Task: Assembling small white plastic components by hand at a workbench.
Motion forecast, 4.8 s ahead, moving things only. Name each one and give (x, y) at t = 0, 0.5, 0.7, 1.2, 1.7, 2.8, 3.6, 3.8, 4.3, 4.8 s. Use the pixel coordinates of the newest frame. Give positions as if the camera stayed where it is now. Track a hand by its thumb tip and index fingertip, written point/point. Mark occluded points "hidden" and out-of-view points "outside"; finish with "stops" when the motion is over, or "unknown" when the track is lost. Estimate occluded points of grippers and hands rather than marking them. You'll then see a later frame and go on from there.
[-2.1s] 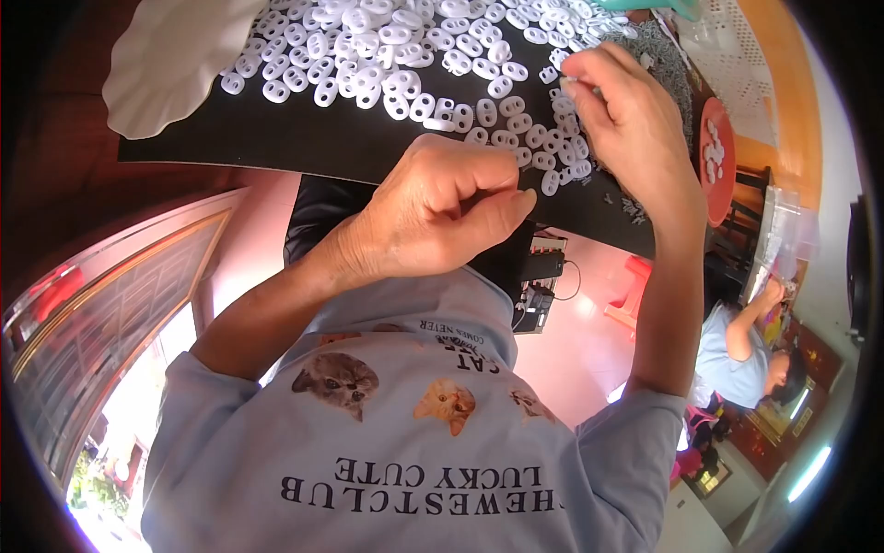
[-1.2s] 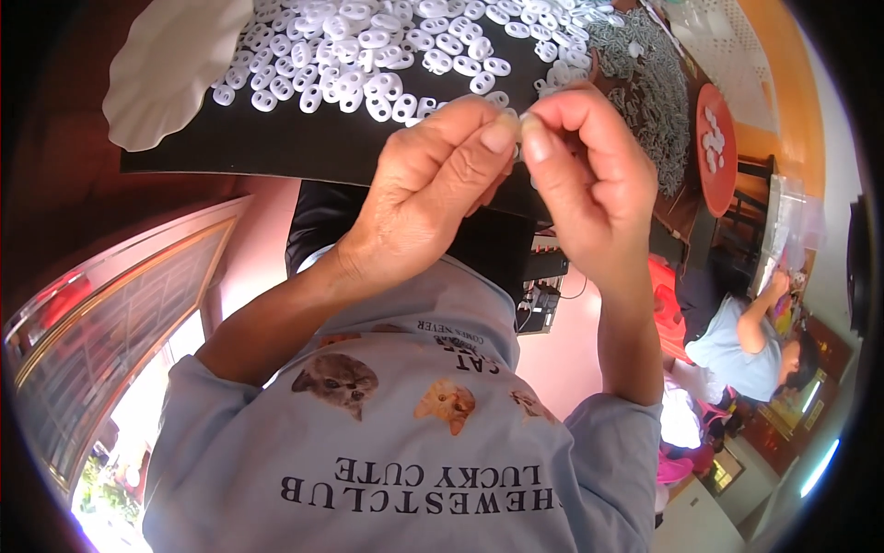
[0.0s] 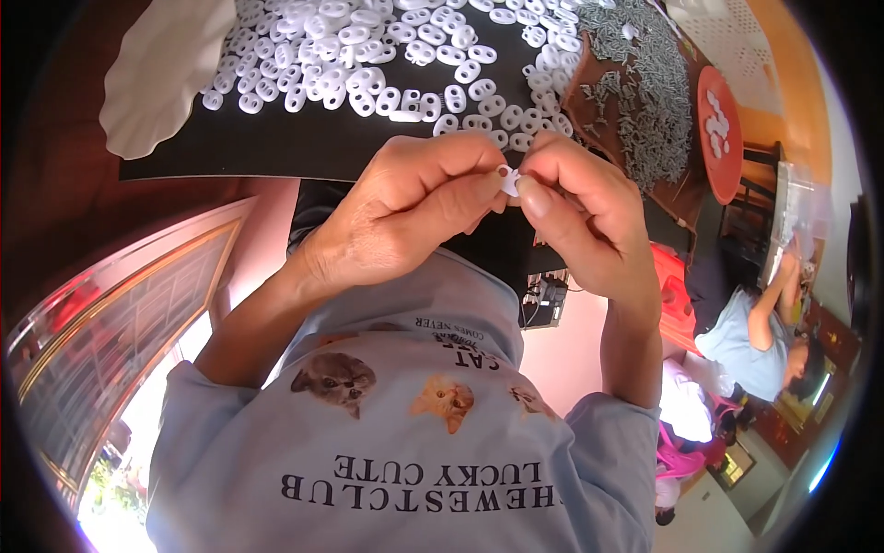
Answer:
white plastic cord lock insert: (510, 181) (507, 182) (509, 174) (513, 183) (516, 192) (497, 142) (492, 133) stops
left hand: (488, 178)/(500, 201) (498, 182)/(486, 212) (501, 194)/(488, 184) (477, 197)/(478, 189) (504, 205)/(490, 202) (486, 151)/(481, 163) (470, 125)/(489, 145) (466, 121)/(484, 139) (472, 120)/(481, 144) (468, 123)/(490, 142)
right hand: (520, 192)/(528, 194) (523, 180)/(534, 184) (529, 178)/(540, 183) (524, 170)/(542, 182) (521, 185)/(551, 189) (650, 89)/(656, 89) (573, 120)/(580, 112) (517, 125)/(520, 117) (516, 128)/(513, 116) (528, 123)/(529, 115)

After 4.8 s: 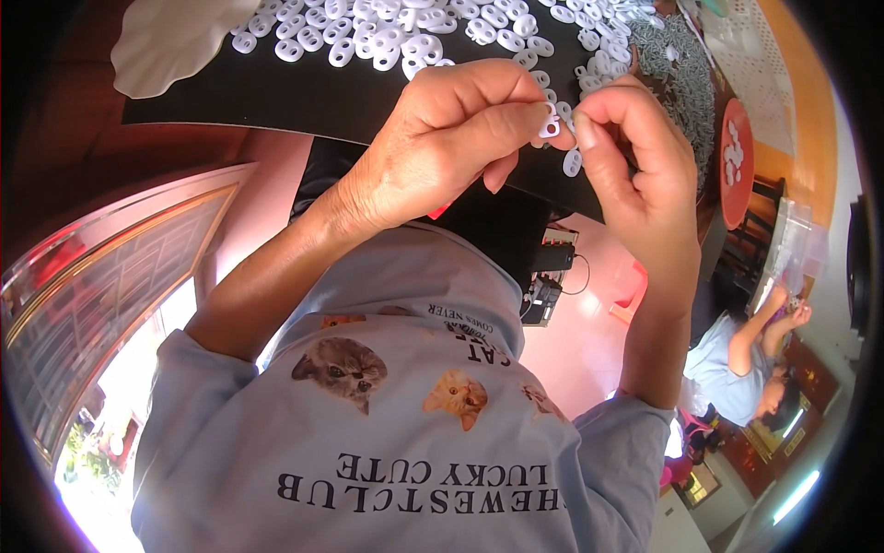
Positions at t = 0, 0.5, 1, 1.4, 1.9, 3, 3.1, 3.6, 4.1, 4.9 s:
white plastic cord lock insert: (550, 122) (546, 112) (555, 108) (555, 109) (549, 105) (550, 121) (551, 118) (547, 111) (539, 107) (536, 115)
small metal spring: (569, 126) (564, 117) (569, 109) (563, 106) hidden hidden hidden hidden hidden hidden
white oval cord lock shell: hidden hidden hidden hidden hidden hidden hidden (565, 14) (576, 32) (581, 122)
left hand: (534, 111)/(547, 135) (526, 101)/(541, 126) (541, 101)/(536, 134) (543, 104)/(537, 134) (539, 102)/(540, 126) (540, 109)/(532, 139) (541, 108)/(533, 139) (537, 102)/(533, 130) (522, 95)/(533, 124) (509, 97)/(525, 124)
right hand: (585, 123)/(591, 116) (580, 127)/(583, 110) (585, 99)/(575, 99) (578, 94)/(569, 99) (560, 95)/(568, 108) (561, 105)/(571, 111) (565, 102)/(573, 108) (569, 17)/(575, 1) (581, 44)/(581, 27) (591, 101)/(576, 116)

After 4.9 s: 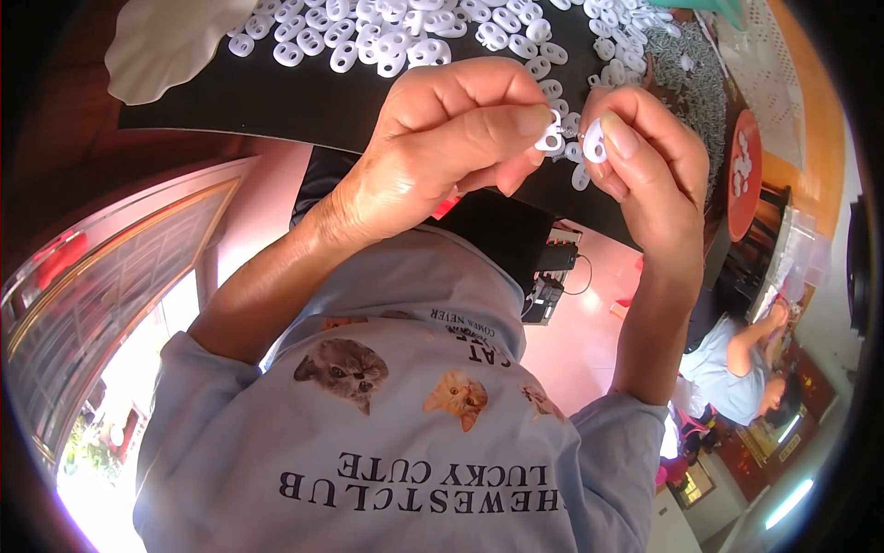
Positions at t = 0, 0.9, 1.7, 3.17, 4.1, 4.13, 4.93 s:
white plastic cord lock insert: (550, 133) (557, 147) (554, 124) (575, 155) hidden hidden (548, 164)
white oval cord lock shell: (595, 141) (587, 159) (569, 119) (579, 157) hidden hidden (553, 164)
left hand: (522, 114)/(537, 141) (538, 138)/(550, 150) (547, 117)/(555, 144) (572, 135)/(537, 165) (532, 145)/(528, 159) (532, 144)/(528, 158) (533, 141)/(521, 172)
right hand: (608, 121)/(591, 134) (591, 143)/(588, 153) (572, 112)/(582, 130) (559, 171)/(585, 142) (494, 137)/(543, 139) (493, 134)/(542, 136) (514, 167)/(555, 155)

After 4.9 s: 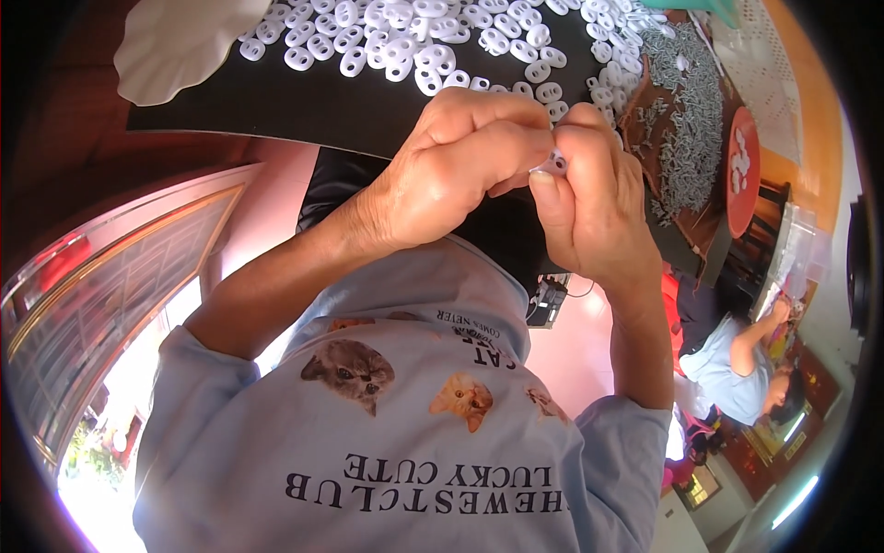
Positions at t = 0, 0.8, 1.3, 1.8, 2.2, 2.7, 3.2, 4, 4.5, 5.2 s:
white plastic cord lock insert: (551, 163) (641, 167) hidden hidden hidden hidden hidden hidden hidden hidden
white oval cord lock shell: (555, 163) (644, 166) hidden hidden hidden hidden hidden hidden hidden hidden
white plastic cord lock insert: hidden hidden hidden hidden hidden hidden (571, 52) (586, 46) (579, 156) hidden
left hand: (536, 141)/(525, 171) (560, 153)/(509, 176) (551, 164)/(523, 192) (559, 174)/(509, 188) (563, 175)/(507, 185) (565, 178)/(507, 188) (563, 181)/(505, 186) (563, 175)/(505, 188) (570, 178)/(564, 177) (568, 168)/(567, 185)
right hand: (518, 167)/(557, 154) (654, 168)/(644, 165) (751, 172)/(746, 171) (611, 18)/outside (588, 35)/(578, 3) (540, 53)/(525, 22) (586, 55)/(578, 33) (595, 48)/(603, 46) (594, 156)/(592, 140) (672, 93)/(675, 79)

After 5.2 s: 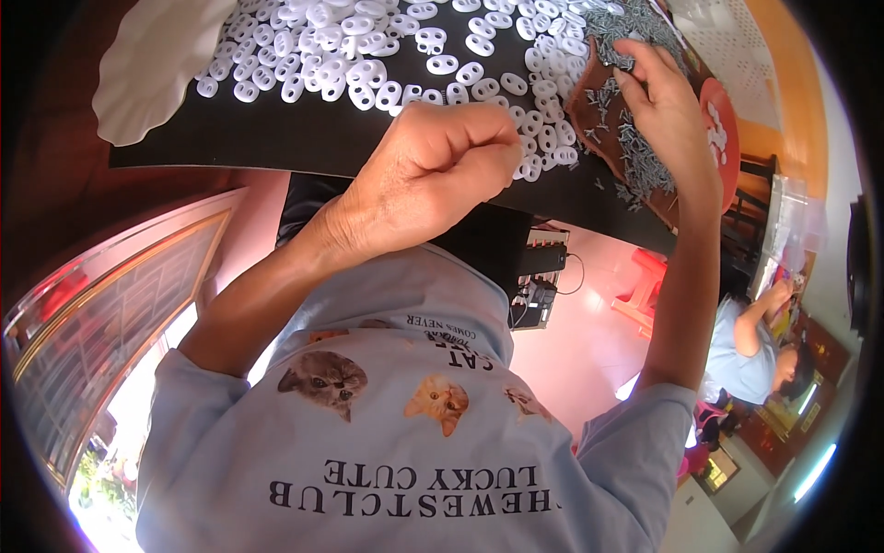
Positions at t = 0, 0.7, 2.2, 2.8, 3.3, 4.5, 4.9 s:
small metal spring: hidden (629, 94) (536, 147) (516, 151) (530, 144) (515, 142) hidden
left hand: (503, 159)/(506, 177) (501, 164)/(496, 181) (488, 137)/(525, 148) (483, 151)/(517, 151) (489, 144)/(524, 155) (495, 148)/(504, 162) (498, 141)/(497, 165)
right hand: (625, 71)/(627, 57) (632, 103)/(629, 83) (556, 147)/(567, 138) (542, 156)/(552, 137) (547, 146)/(553, 140) (523, 144)/(539, 151) (513, 136)/(540, 157)

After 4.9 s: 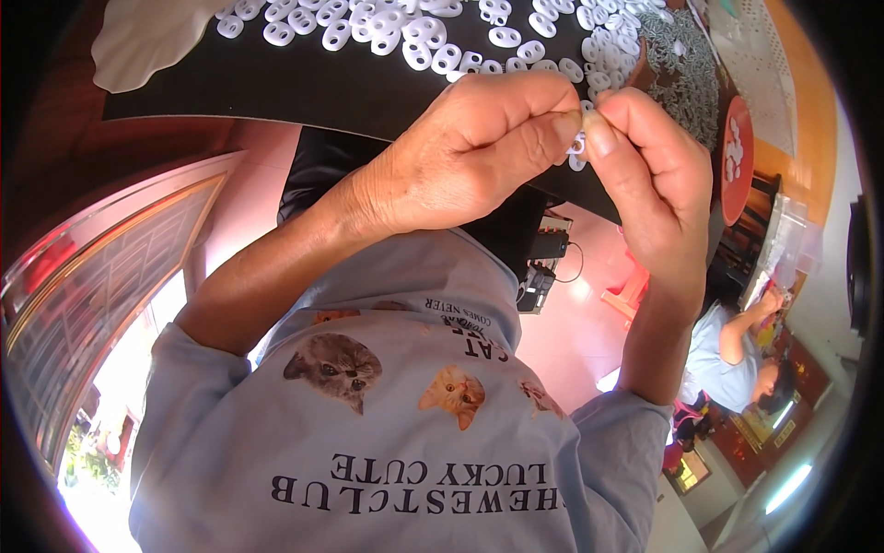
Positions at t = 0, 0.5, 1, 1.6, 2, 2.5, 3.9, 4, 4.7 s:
white oval cord lock shell: hidden hidden hidden hidden (541, 24) (554, 29) (596, 121) (596, 121) (583, 126)
left hand: (576, 128)/(562, 152) (569, 123)/(560, 149) (575, 124)/(560, 152) (578, 126)/(560, 156) (563, 132)/(554, 150) (560, 131)/(554, 153) stops
right hand: (587, 126)/(607, 152) (593, 131)/(596, 130) (579, 122)/(591, 139) (633, 89)/(634, 77) (566, 29)/(567, 13) (567, 38)/(576, 25) (604, 108)/(605, 125) (604, 109)/(605, 125) (591, 114)/(588, 131)

